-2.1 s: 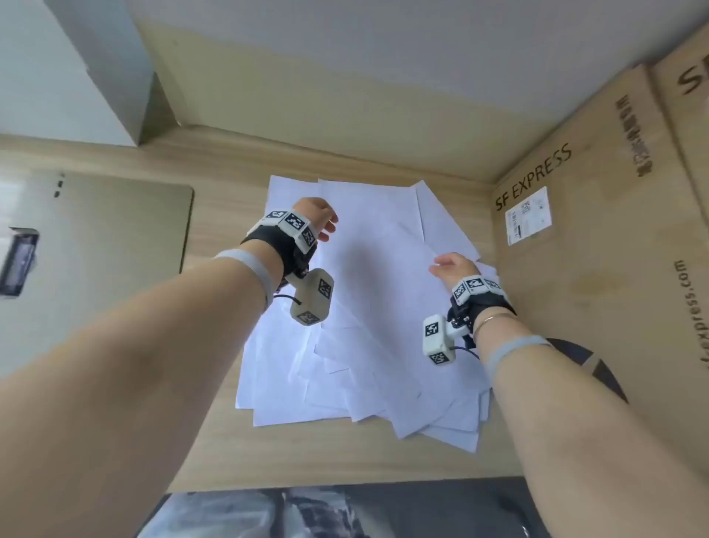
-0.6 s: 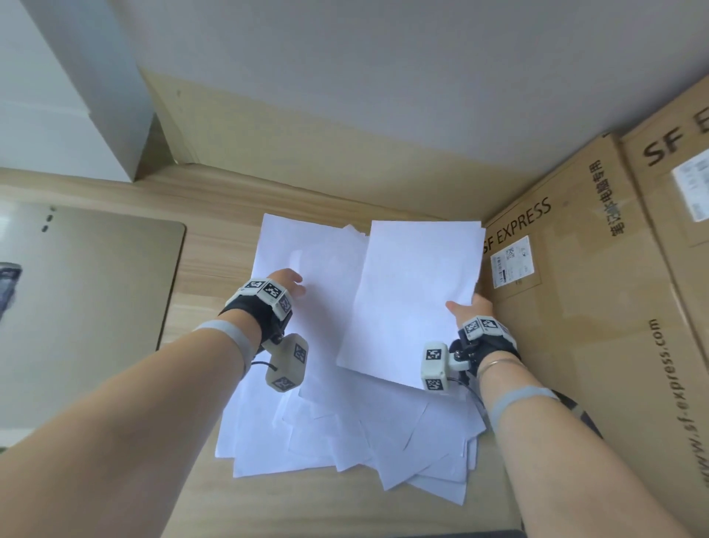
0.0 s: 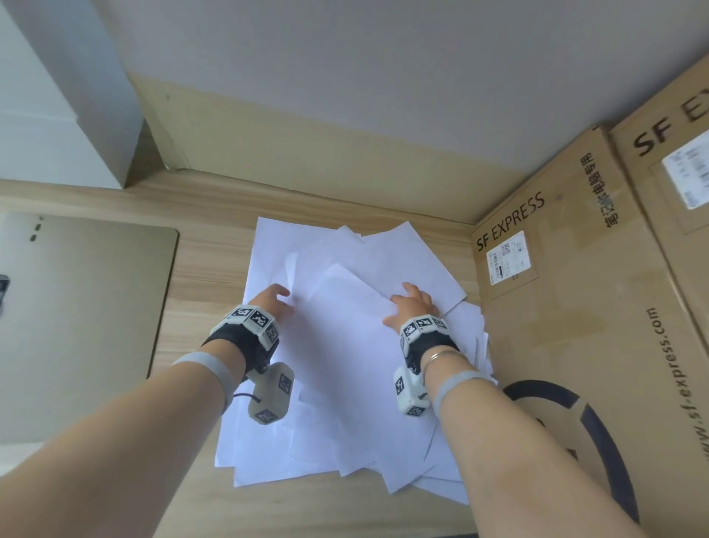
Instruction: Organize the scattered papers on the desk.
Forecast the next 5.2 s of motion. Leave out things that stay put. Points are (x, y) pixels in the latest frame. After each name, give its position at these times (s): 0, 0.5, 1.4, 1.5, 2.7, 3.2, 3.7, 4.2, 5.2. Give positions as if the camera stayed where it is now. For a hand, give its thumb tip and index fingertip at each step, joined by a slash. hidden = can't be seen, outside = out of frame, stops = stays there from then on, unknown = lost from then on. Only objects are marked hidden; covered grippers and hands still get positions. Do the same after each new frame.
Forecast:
stack of white paper sheets: (349, 338) (348, 312) (429, 191) (424, 204) (357, 233) (315, 310) (310, 308) (300, 309) (301, 325)
left hand: (289, 308)/(285, 295) (287, 292)/(280, 279) (351, 217)/(351, 188) (358, 217)/(355, 182) (316, 245)/(310, 235) (281, 303)/(270, 299) (278, 300)/(258, 299) (265, 305)/(248, 302) (266, 316)/(251, 312)
right hand: (388, 320)/(388, 302) (399, 300)/(403, 296) (456, 232)/(465, 221) (452, 226)/(463, 218) (395, 261)/(399, 253) (414, 368)/(443, 336) (433, 338)/(451, 345) (393, 320)/(414, 322) (412, 297)/(417, 295)

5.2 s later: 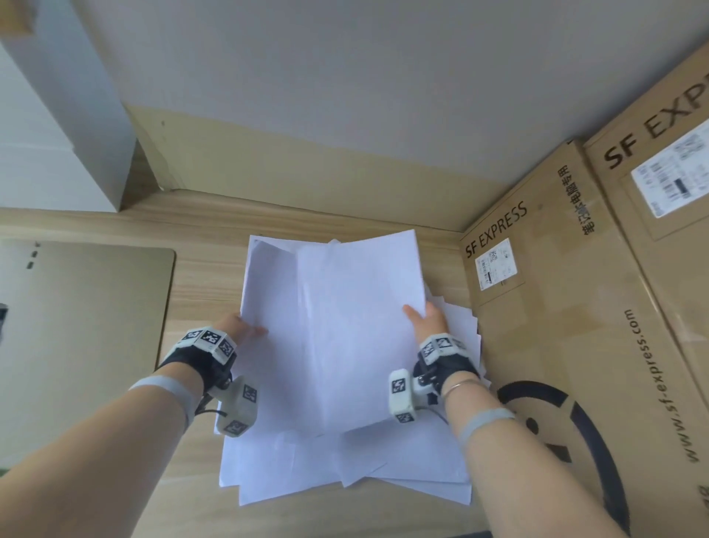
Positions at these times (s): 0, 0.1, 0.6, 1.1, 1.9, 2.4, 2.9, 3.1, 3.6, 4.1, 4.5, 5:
stack of white paper sheets: (299, 338) (317, 342) (298, 344) (296, 344) (300, 345) (287, 343) (290, 338) (291, 344) (294, 345) (281, 350) (297, 353) (292, 339)
left hand: (265, 332)/(250, 328) (270, 325)/(254, 329) (260, 332)/(240, 328) (258, 333)/(238, 328) (255, 309)/(244, 322) (243, 334)/(232, 334) (251, 330)/(238, 331) (252, 338)/(242, 336) (253, 336)/(236, 329) (254, 335)/(242, 335) (261, 343)/(245, 337) (252, 330)/(241, 326)
right hand: (406, 306)/(411, 304) (378, 320)/(383, 316) (384, 334)/(407, 317) (424, 323)/(421, 316) (360, 333)/(359, 334) (382, 366)/(385, 331) (390, 353)/(414, 343) (388, 361)/(400, 345) (467, 316)/(464, 316) (407, 319)/(403, 320) (359, 332)/(357, 325) (392, 377)/(394, 356)

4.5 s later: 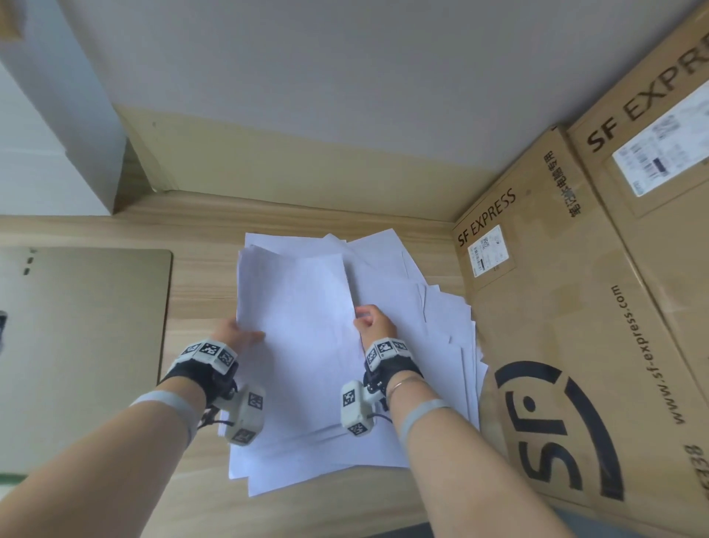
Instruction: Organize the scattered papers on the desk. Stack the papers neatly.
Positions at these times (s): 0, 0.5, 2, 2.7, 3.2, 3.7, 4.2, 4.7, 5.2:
stack of white paper sheets: (299, 346) (293, 333) (308, 339) (338, 226) (319, 257) (317, 270) (295, 313) (282, 311) (277, 312)
left hand: (263, 338)/(247, 333) (254, 326)/(242, 323) (255, 315)/(244, 326) (295, 253)/(289, 229) (282, 265)/(275, 243) (275, 293)/(276, 280) (253, 311)/(247, 315) (243, 320)/(235, 323) (237, 324)/(232, 323)
right hand: (359, 322)/(356, 316) (393, 365)/(393, 344) (390, 313)/(384, 316) (389, 243)/(395, 229) (356, 260)/(368, 254) (338, 291)/(356, 285) (361, 314)/(366, 306) (382, 331)/(399, 315) (373, 356)/(392, 356)

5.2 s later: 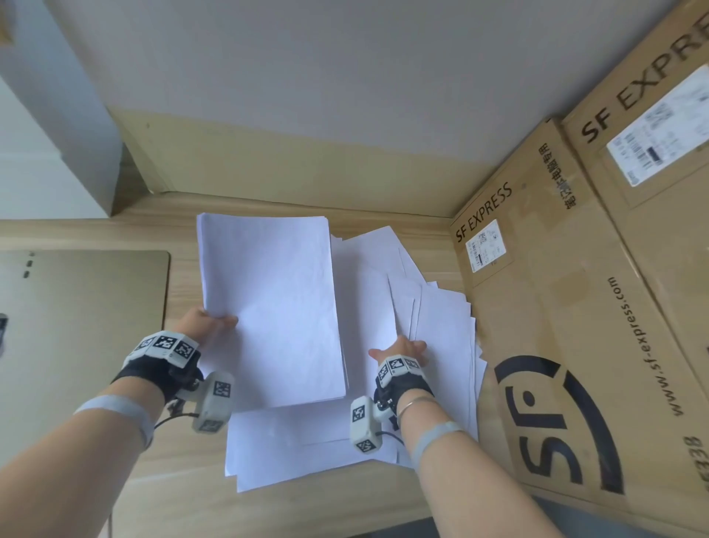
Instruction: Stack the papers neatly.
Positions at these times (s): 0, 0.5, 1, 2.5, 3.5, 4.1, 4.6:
stack of white paper sheets: (274, 311) (271, 317) (266, 325) (273, 326) (266, 321) (264, 328) (295, 312)
left hand: (234, 323)/(230, 322) (234, 329)/(221, 329) (226, 339)/(215, 339) (231, 333)/(229, 330) (226, 333)/(226, 326) (219, 341)/(214, 342) (256, 324)/(260, 321)
right hand: (371, 353)/(390, 353) (405, 328)/(411, 325) (463, 306)/(456, 308) (335, 315)/(332, 312) (385, 356)/(405, 353) (452, 313)/(448, 316) (374, 315)/(374, 318)

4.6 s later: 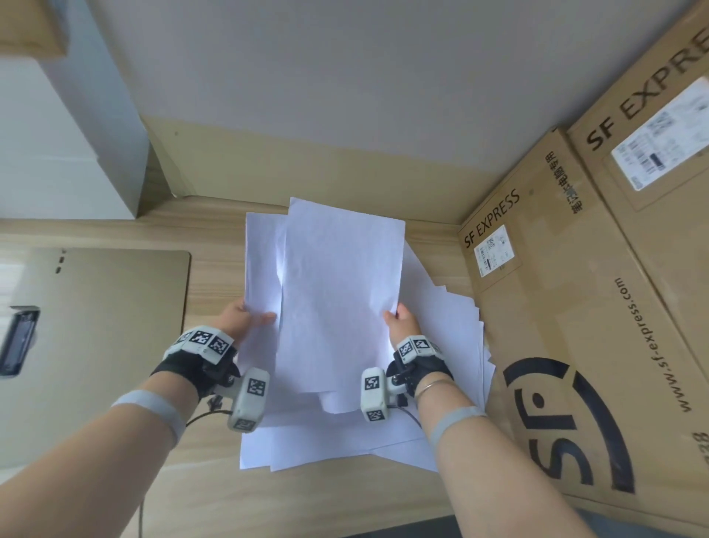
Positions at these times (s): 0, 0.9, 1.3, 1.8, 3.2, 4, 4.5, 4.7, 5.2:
stack of white paper sheets: (310, 311) (330, 284) (349, 239) (329, 257) (285, 293) (306, 308) (307, 317) (299, 318) (309, 323)
left hand: (273, 321)/(277, 318) (277, 257)/(288, 271) (308, 245)/(295, 220) (268, 186)/(269, 192) (251, 300)/(245, 302) (273, 321)/(273, 321) (274, 328)/(267, 329) (267, 329)/(255, 331) (279, 333)/(270, 332)
right hand: (386, 315)/(385, 318) (383, 302)/(382, 284) (392, 260)/(401, 237) (358, 265)/(370, 251) (350, 340)/(350, 315) (434, 360)/(458, 368) (461, 370)/(475, 359) (466, 352)/(473, 341) (413, 318)/(411, 311)

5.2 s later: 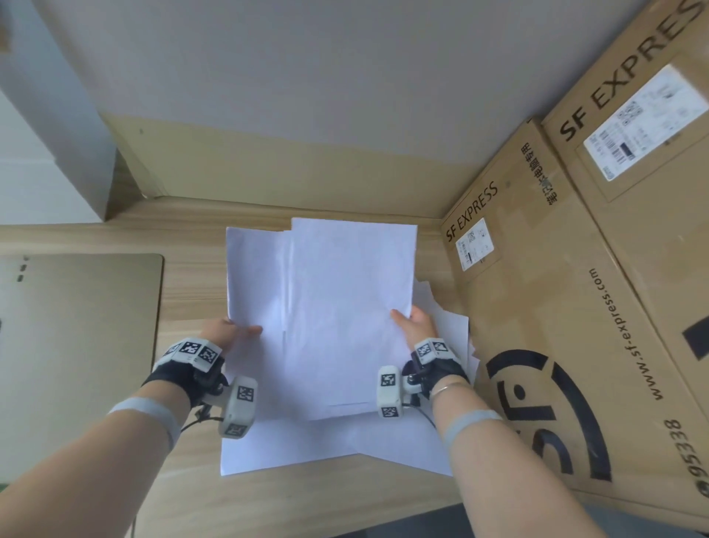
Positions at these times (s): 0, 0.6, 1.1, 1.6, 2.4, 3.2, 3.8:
stack of white paper sheets: (288, 324) (299, 329) (288, 326) (282, 326) (316, 291) (320, 254) (312, 259)
left hand: (257, 335)/(248, 334) (261, 329)/(248, 335) (252, 331)/(249, 329) (243, 332)/(241, 330) (269, 297)/(265, 286) (288, 248)/(261, 213) (254, 185)/(246, 187)
right hand: (394, 315)/(392, 307) (346, 319)/(348, 307) (420, 373)/(472, 361) (447, 337)/(448, 339) (361, 293)/(365, 281) (351, 266)/(366, 255) (340, 271)/(351, 257)

